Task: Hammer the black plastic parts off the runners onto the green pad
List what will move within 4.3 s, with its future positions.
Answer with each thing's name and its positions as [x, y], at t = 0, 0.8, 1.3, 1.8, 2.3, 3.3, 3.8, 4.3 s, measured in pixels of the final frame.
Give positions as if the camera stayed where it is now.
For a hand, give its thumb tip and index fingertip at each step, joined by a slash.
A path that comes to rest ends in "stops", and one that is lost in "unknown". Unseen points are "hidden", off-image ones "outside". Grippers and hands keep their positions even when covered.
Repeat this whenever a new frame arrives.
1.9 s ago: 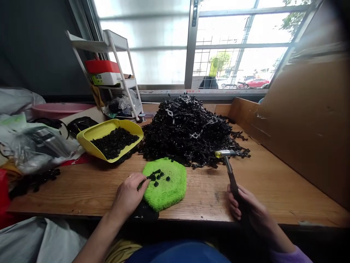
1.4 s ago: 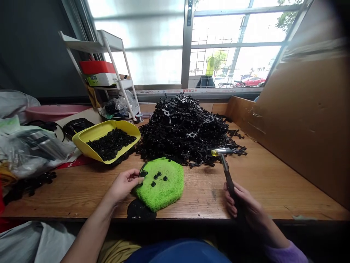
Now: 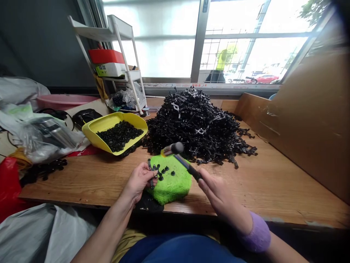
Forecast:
small mallet with black handle: [190, 169] [196, 176] [182, 172] [197, 168] [196, 171] [188, 166] [207, 164] [211, 170]
black plastic runner with parts: [154, 173] [158, 171] [157, 173] [159, 173] [162, 176] [162, 175] [155, 166] [165, 161]
left hand: [160, 170]/[151, 171] [160, 172]/[156, 170] [161, 172]/[156, 171] [160, 173]/[157, 167] [164, 175]/[163, 169] [164, 174]/[166, 175] [157, 169]/[155, 167] [167, 162]/[165, 160]
right hand: [195, 181]/[197, 188] [206, 184]/[209, 195] [194, 177]/[196, 182] [206, 177]/[205, 186] [206, 180]/[209, 189] [198, 170]/[201, 177] [213, 172]/[211, 181] [217, 180]/[216, 188]

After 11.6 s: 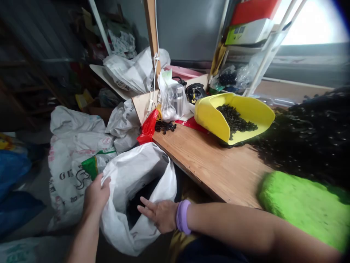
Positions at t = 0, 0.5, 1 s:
white woven sack: [138, 196] [118, 194] [146, 200]
right hand: [154, 229]/[139, 207] [155, 190]/[156, 193] [174, 204]/[171, 207]

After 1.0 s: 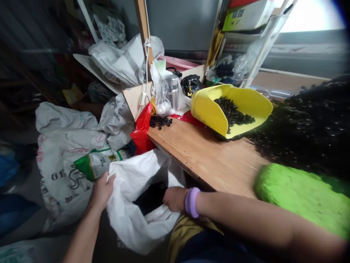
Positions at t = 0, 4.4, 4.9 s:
white woven sack: [143, 199] [125, 200] [106, 229]
right hand: [172, 201]/[170, 204] [184, 178]/[185, 179] [161, 193]/[161, 187]

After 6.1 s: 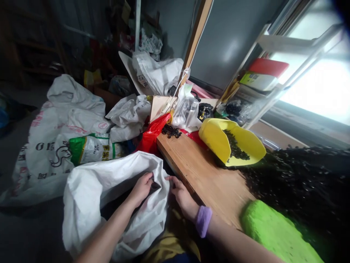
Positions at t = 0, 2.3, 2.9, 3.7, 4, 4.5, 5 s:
white woven sack: [115, 205] [124, 192] [117, 195] [118, 194] [116, 190] [121, 192] [128, 192]
small metal ring clip: [153, 179] [162, 175] [144, 178] [158, 179] [165, 179] [163, 174] [166, 168]
left hand: [154, 180]/[159, 177] [164, 171]/[164, 172] [145, 175]/[145, 176] [158, 176]/[163, 175] [161, 175]/[165, 177] [161, 172]/[164, 175] [170, 172]/[170, 166]
right hand: [172, 193]/[166, 181] [176, 174]/[168, 170] [176, 176]/[164, 179] [176, 195]/[171, 188] [176, 190]/[172, 178] [179, 190]/[176, 177] [177, 193]/[172, 180]

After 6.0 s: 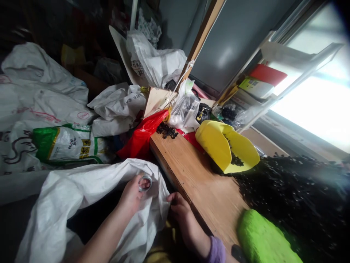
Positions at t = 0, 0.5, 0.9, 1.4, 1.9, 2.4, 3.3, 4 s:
white woven sack: [98, 212] [94, 211] [98, 209] [104, 205] [100, 204] [110, 210] [109, 206] [112, 209]
small metal ring clip: [145, 183] [143, 180] [145, 179] [154, 180] [145, 174] hidden hidden [144, 186]
left hand: [145, 175]/[146, 178] [142, 173]/[145, 175] [143, 177]/[146, 174] [153, 176]/[155, 179] [146, 172]/[148, 172] [159, 175]/[164, 171] [147, 191]/[138, 195] [149, 183]/[145, 189]
right hand: [173, 208]/[168, 202] [161, 204]/[162, 202] [168, 200]/[170, 197] [178, 186]/[173, 183] [175, 185]/[168, 180] [175, 182]/[171, 182] [176, 187]/[169, 185] [179, 185]/[171, 183]

